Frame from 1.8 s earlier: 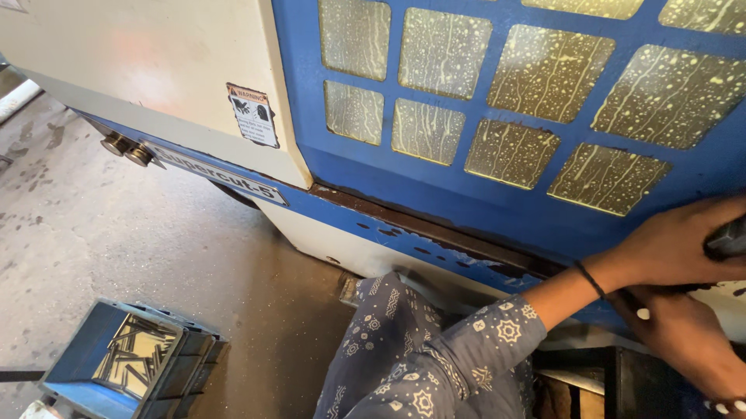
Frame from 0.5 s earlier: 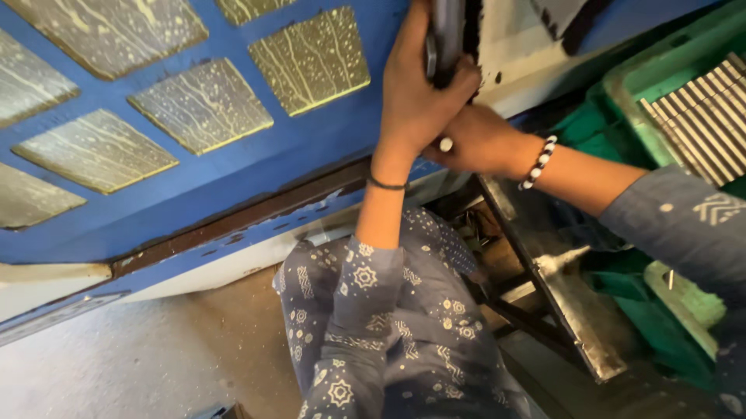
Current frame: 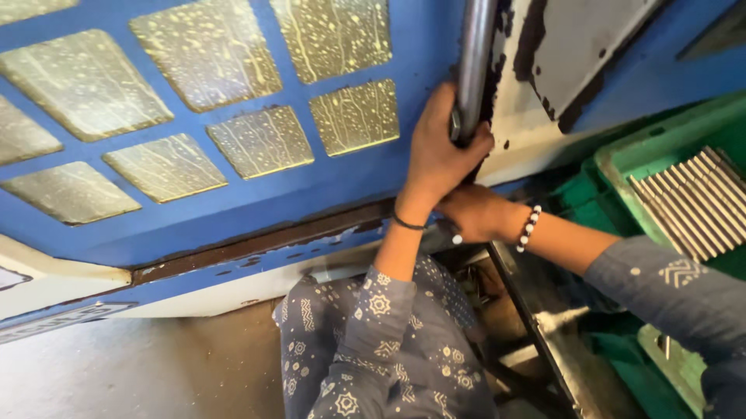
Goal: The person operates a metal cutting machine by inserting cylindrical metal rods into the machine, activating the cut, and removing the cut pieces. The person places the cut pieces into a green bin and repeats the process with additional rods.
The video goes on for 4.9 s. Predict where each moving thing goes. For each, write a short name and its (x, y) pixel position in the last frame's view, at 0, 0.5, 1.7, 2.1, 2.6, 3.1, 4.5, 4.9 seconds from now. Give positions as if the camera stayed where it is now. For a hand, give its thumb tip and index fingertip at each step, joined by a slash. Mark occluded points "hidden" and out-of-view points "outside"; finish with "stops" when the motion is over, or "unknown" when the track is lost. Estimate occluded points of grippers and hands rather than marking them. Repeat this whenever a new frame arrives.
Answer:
cylindrical metal rod: (455, 235) (448, 243) (449, 254) stops
right hand: (447, 232)/(428, 206) (442, 235)/(435, 214) (434, 250)/(428, 227) (436, 249)/(431, 227) (434, 250)/(434, 228) stops

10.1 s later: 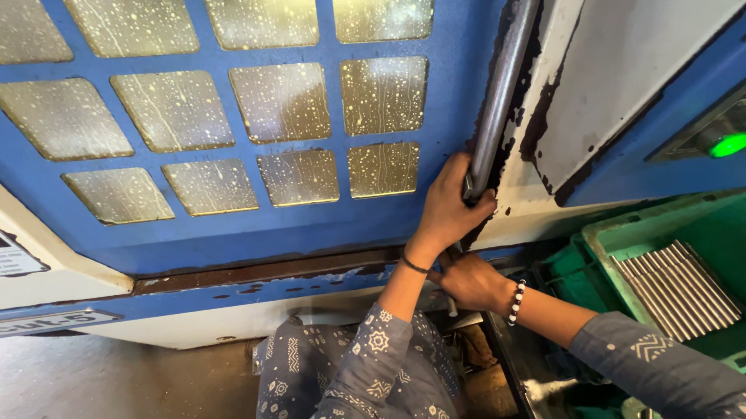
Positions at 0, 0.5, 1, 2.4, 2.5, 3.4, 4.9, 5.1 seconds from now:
right hand: (443, 291)/(434, 274) (436, 296)/(435, 274) (432, 297)/(433, 268) (427, 302)/(428, 264) (427, 301)/(428, 263) (430, 309)/(429, 267) stops

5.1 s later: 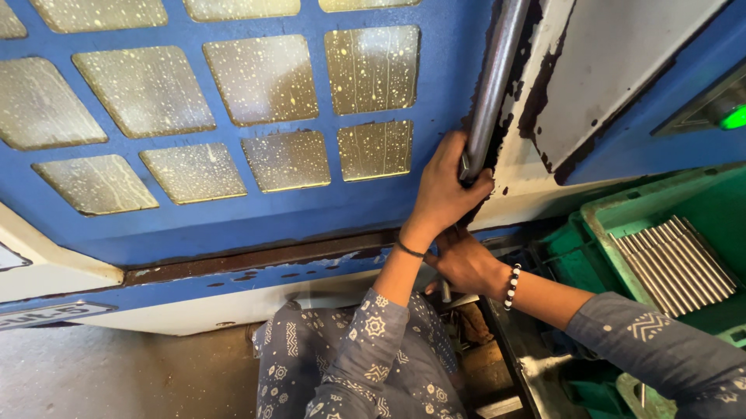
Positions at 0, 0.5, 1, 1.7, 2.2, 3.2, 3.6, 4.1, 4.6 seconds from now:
cylindrical metal rod: (445, 291) (446, 288) (445, 288) (447, 290) (443, 288) (442, 289) (443, 281) (457, 268) (459, 278)
right hand: (429, 294)/(424, 254) (429, 289)/(426, 250) (428, 285)/(425, 251) (431, 288)/(427, 254) (429, 287)/(424, 252) (428, 286)/(422, 250) (427, 278)/(425, 250) (450, 257)/(444, 252) (459, 262)/(429, 246)

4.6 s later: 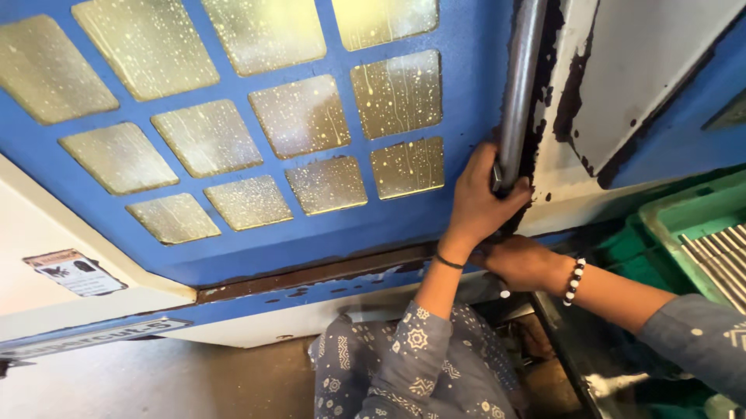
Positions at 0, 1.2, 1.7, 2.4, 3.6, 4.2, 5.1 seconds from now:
right hand: (502, 272)/(470, 257) (491, 277)/(469, 257) (491, 281)/(466, 258) (474, 282)/(470, 258) (484, 287)/(469, 259) (479, 282)/(485, 267) (491, 275)/(469, 261)

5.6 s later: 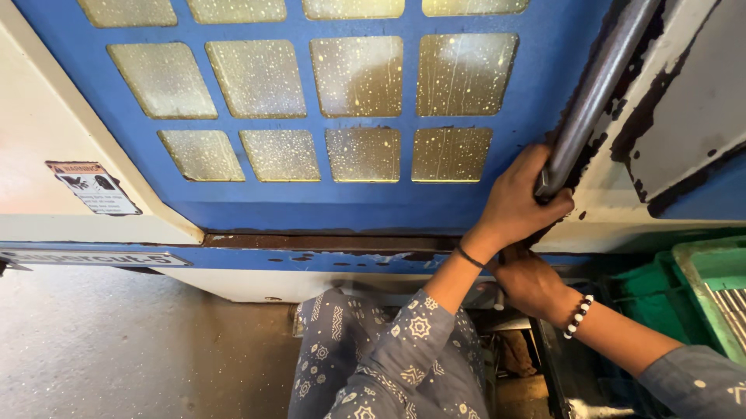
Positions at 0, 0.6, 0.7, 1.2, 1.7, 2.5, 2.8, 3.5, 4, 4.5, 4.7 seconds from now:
right hand: (484, 287)/(483, 261) (487, 286)/(479, 259) (487, 286)/(478, 258) (490, 287)/(483, 259) (490, 287)/(483, 254) (497, 281)/(484, 258) (497, 285)/(483, 256) (491, 287)/(485, 254) (495, 287)/(482, 257) (499, 288)/(483, 263) (503, 287)/(484, 264)

